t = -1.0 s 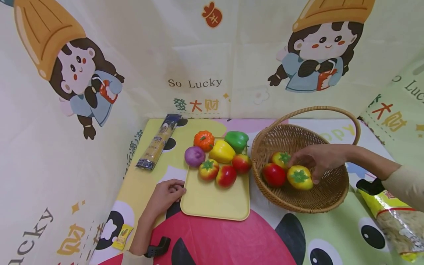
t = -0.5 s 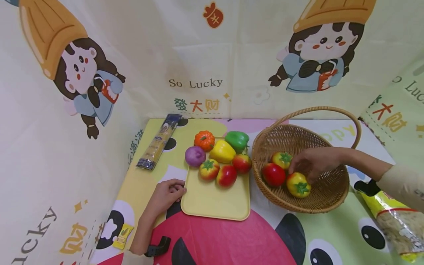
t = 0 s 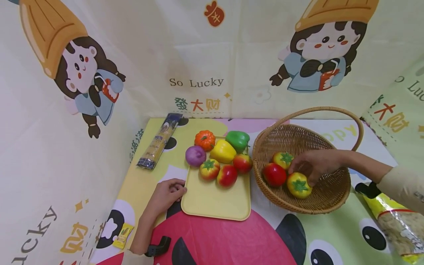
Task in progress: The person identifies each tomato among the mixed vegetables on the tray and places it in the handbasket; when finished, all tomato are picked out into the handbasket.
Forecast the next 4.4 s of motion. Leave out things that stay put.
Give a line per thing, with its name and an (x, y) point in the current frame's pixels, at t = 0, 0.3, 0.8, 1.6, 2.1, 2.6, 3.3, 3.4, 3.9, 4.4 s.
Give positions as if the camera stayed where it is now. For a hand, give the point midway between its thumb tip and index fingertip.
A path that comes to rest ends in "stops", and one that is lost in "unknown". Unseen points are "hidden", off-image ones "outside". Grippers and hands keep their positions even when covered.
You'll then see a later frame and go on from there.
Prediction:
right hand: (301, 180) (300, 179) (299, 177) (299, 176) (302, 169) (298, 189) (233, 194) (231, 191) (229, 183) (229, 178)

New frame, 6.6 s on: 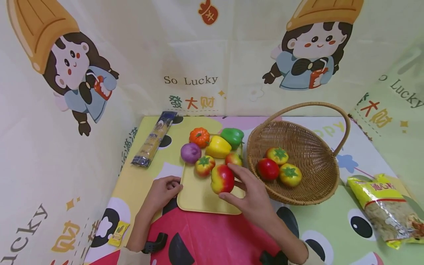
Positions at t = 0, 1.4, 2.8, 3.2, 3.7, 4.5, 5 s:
mostly red tomato with yellow patch: (223, 179) (278, 159) (270, 144) (266, 145) (263, 146) stops
right hand: (222, 181) (283, 160) (271, 143) (267, 144) (265, 145) stops

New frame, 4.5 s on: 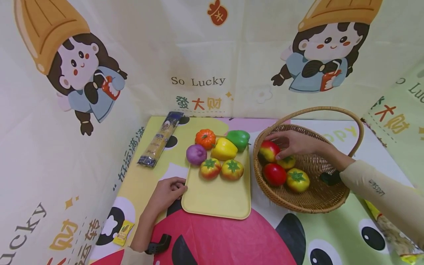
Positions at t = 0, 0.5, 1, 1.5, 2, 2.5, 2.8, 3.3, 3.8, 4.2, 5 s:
right hand: (270, 150) (271, 150) (273, 149) (279, 143) (296, 147) (280, 182) (251, 197) (230, 190) (232, 174) (234, 169) (233, 168)

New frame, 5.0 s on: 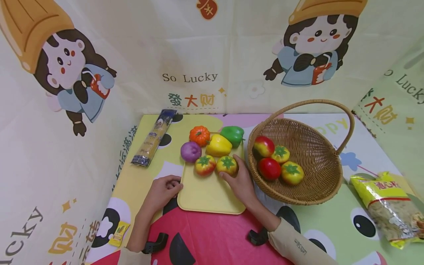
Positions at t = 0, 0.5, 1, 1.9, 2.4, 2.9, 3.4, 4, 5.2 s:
yellow-red tomato with green top: (227, 166) (226, 168) (223, 174) (260, 174) (297, 156) (295, 153) (290, 154) (288, 154) (286, 156)
right hand: (228, 164) (228, 167) (222, 173) (260, 176) (299, 156) (297, 152) (291, 153) (288, 154) (287, 156)

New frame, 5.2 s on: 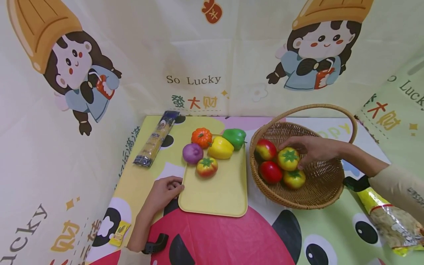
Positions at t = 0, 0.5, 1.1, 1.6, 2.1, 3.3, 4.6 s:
right hand: (289, 159) (290, 159) (294, 150) (286, 176) (222, 189) (206, 165) (206, 170)

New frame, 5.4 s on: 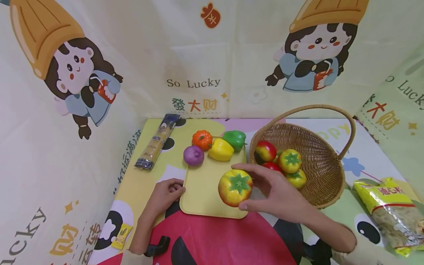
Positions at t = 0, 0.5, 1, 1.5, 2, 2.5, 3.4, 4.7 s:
yellow-red tomato with green top: (235, 188) (271, 173) (275, 159) (270, 154) (265, 154) (265, 157) (264, 157) (262, 154)
right hand: (236, 187) (273, 174) (277, 158) (270, 155) (266, 156) (265, 158) (265, 157) (263, 153)

